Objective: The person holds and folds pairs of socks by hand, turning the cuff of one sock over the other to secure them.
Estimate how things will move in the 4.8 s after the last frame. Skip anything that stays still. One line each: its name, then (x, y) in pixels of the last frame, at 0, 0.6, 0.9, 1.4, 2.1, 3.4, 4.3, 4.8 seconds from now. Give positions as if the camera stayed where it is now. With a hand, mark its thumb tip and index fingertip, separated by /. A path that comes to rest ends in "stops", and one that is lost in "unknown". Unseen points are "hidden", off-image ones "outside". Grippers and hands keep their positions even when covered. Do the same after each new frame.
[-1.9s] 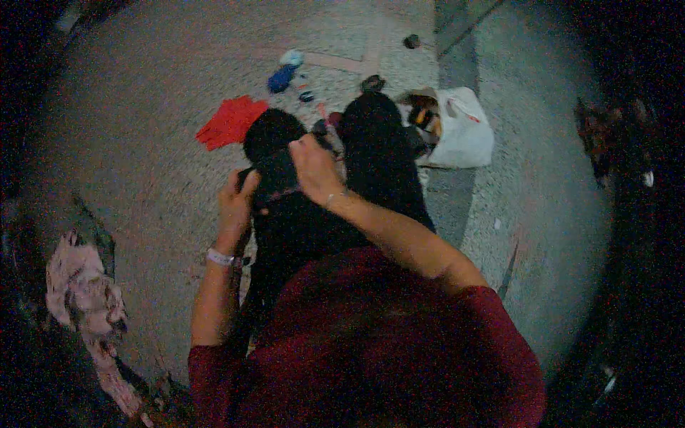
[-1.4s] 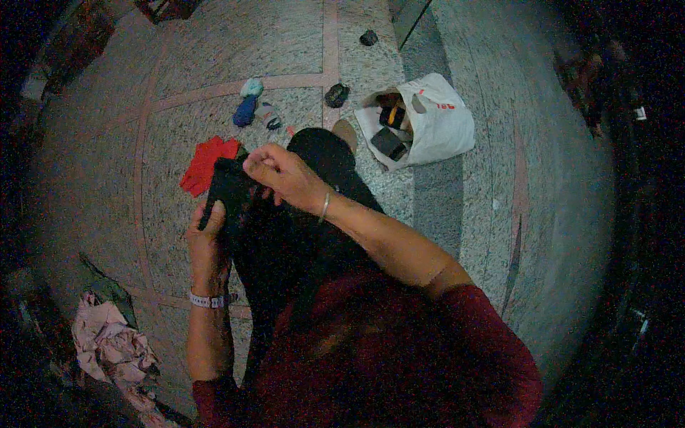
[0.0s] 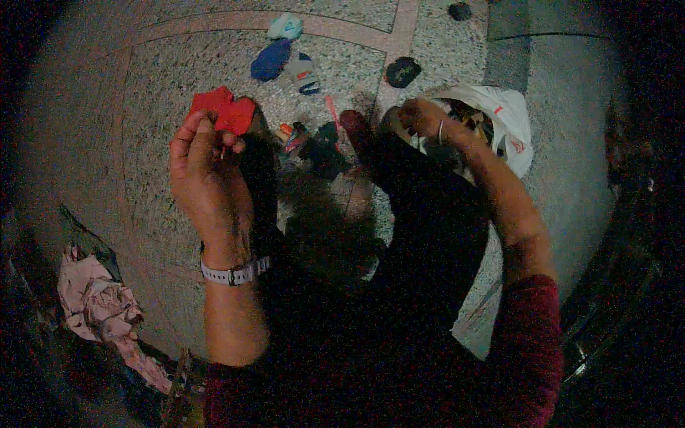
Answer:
grey sock with navy toe and red logo: (303, 73) (303, 73) (313, 70) (309, 64) (276, 67) (359, 357) (387, 419) (350, 361)
grey sock with navy toe and red logo: hidden hidden hidden hidden hidden (292, 142) (386, 307) (380, 267)
left hand: (197, 125)/(201, 113) (185, 97)/(191, 90) (186, 93)/(194, 89) (220, 80)/(222, 75) (245, 86)/(244, 65) (272, 391)/(284, 365) outside (272, 351)/(276, 333)
right hand: (399, 122)/(400, 119) (332, 120)/(320, 101) (311, 113)/(310, 88) (312, 88)/(320, 77) (285, 84)/(289, 78) (396, 352)/(390, 291) (390, 391)/(361, 396) (435, 345)/(423, 326)

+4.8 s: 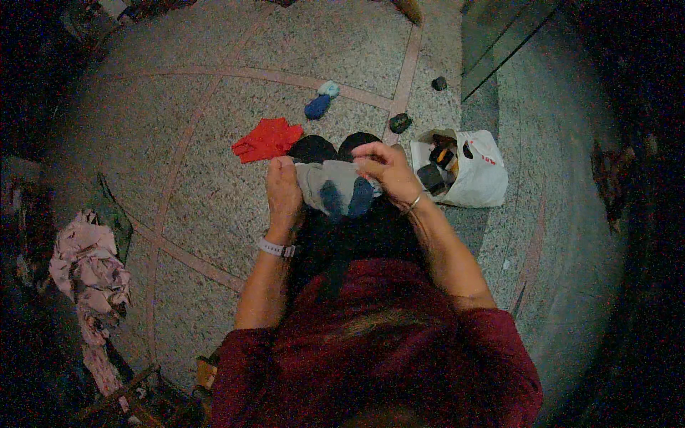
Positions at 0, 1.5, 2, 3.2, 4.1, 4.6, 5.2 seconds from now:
grey sock with navy toe and red logo: (321, 185) (306, 198) (321, 172) (385, 183) (338, 163) (333, 164) (361, 171)
grey sock with navy toe and red logo: (360, 195) (359, 223) (368, 211) stops
left hand: (289, 160)/(293, 164) (273, 166)/(268, 148) (284, 151)/(279, 134) (354, 207)/(357, 203) (359, 171)/(363, 157) (355, 167)/(358, 152) (361, 165)/(354, 156)
right hand: (357, 160)/(351, 153) (364, 235)/(358, 215) (342, 157)/(339, 159) (415, 143)/(411, 143) (396, 150)/(391, 135) (374, 166)/(376, 157) (383, 172)/(375, 165)

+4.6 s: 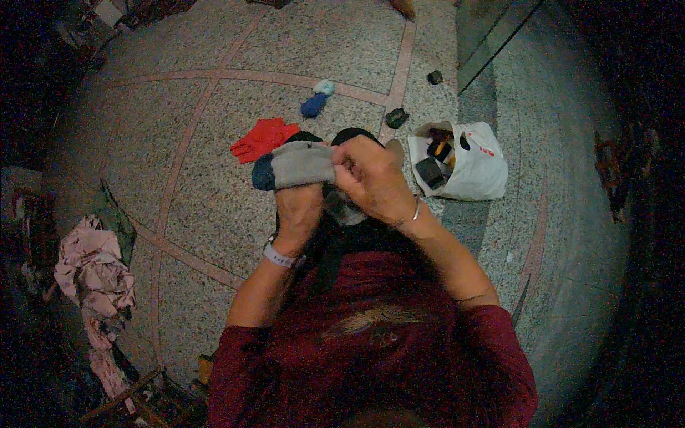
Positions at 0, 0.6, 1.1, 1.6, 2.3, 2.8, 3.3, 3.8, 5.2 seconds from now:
grey sock with navy toe and red logo: (302, 166) (332, 171) (351, 189) (348, 192) (364, 177) (347, 160) (319, 152) (323, 147) (333, 155)
left hand: (325, 167)/(327, 154) (327, 165)/(323, 157) (329, 170)/(328, 163) (327, 162)/(325, 158) (347, 194)/(342, 186) (318, 179)/(306, 177) (278, 181)/(280, 162) (293, 176)/(298, 156) (289, 174)/(286, 165)
right hand: (341, 166)/(342, 157) (353, 171)/(346, 164) (351, 166)/(346, 161) (347, 158)/(346, 159) (366, 129)/(365, 125) (372, 130)/(376, 126) (353, 144)/(359, 140) (362, 138)/(366, 133) (363, 142)/(364, 141)

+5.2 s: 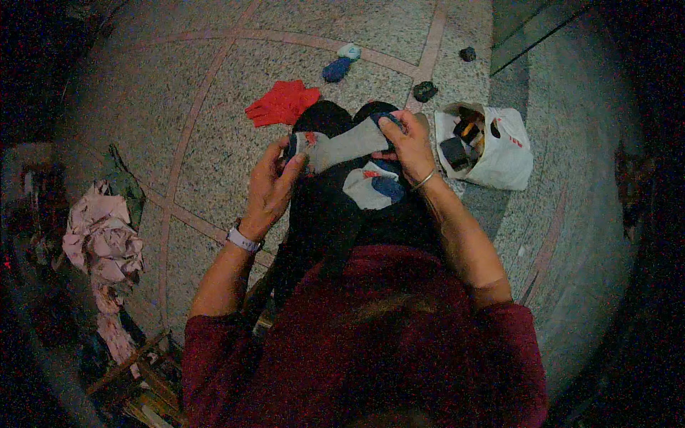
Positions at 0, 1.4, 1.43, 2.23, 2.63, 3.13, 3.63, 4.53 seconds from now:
grey sock with navy toe and red logo: (342, 147) (356, 161) stops
grey sock with navy toe and red logo: (372, 186) (367, 186) (368, 186) (395, 165) (388, 154) (350, 182) (394, 179) (406, 168)
left hand: (295, 158)/(292, 147) (340, 179)/(336, 164) (349, 184)/(342, 169) (355, 183)/(355, 165) (335, 162)/(328, 154) (332, 138)/(362, 129) (407, 170)/(396, 126) (386, 194)/(383, 173)
right hand: (383, 122)/(384, 120) (388, 174)/(400, 168) (390, 175)/(401, 170) (467, 136)/(460, 123) (466, 156)/(463, 140) (374, 265)/(370, 252) (375, 208)/(378, 175) (398, 197)/(389, 165)

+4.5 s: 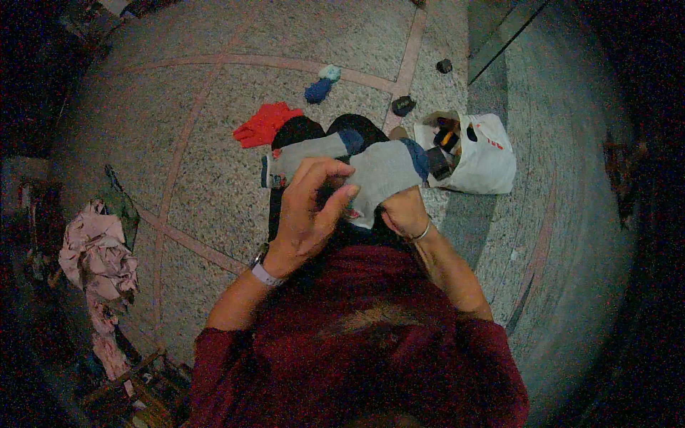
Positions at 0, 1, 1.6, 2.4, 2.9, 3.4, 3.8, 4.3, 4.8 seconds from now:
grey sock with navy toe and red logo: (380, 174) (342, 186) (351, 189) (351, 202) (345, 190) (340, 191) (349, 186) (365, 184) (386, 168)
left hand: (349, 190)/(345, 172) (330, 184)/(325, 178) (338, 189)/(333, 179) (330, 178)/(339, 177) (325, 162)/(335, 160) (312, 160)/(327, 154) (335, 164)/(331, 163) (351, 172)/(351, 173) (380, 209)/(372, 188)
right hand: (365, 195)/(357, 169) (368, 200)/(372, 195) (358, 189)/(364, 189) (366, 184)/(358, 176) (369, 174)/(360, 161) (361, 185)/(363, 163) (357, 174)/(362, 167) (379, 149)/(380, 150) (406, 134)/(387, 134)

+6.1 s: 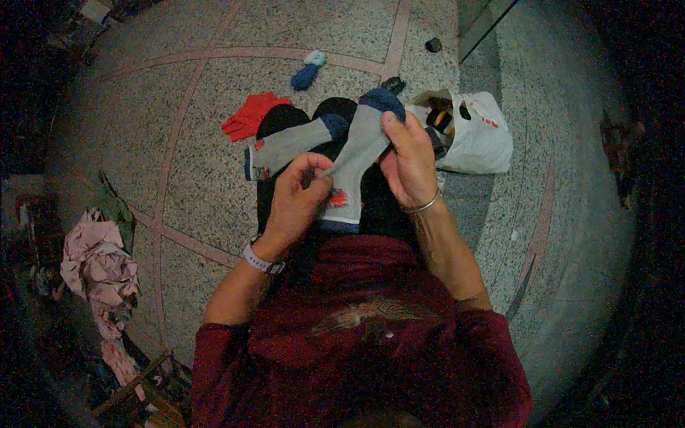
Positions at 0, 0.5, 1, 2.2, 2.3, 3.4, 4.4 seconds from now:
grey sock with navy toe and red logo: (355, 160) (334, 160) (315, 150) (330, 156) (335, 151) (336, 166) (330, 180)
left hand: (332, 179)/(329, 169) (316, 157)/(322, 157) (312, 160)/(314, 144) (325, 171)/(313, 137) (322, 173)/(312, 136) (317, 157)/(311, 134) (306, 144)/(317, 144)
right hand: (391, 113)/(382, 107) (364, 136)/(363, 129) (337, 187)/(341, 156) (343, 173)/(340, 165) (347, 170)/(344, 161) (352, 154)/(346, 157) (343, 159)/(344, 157)

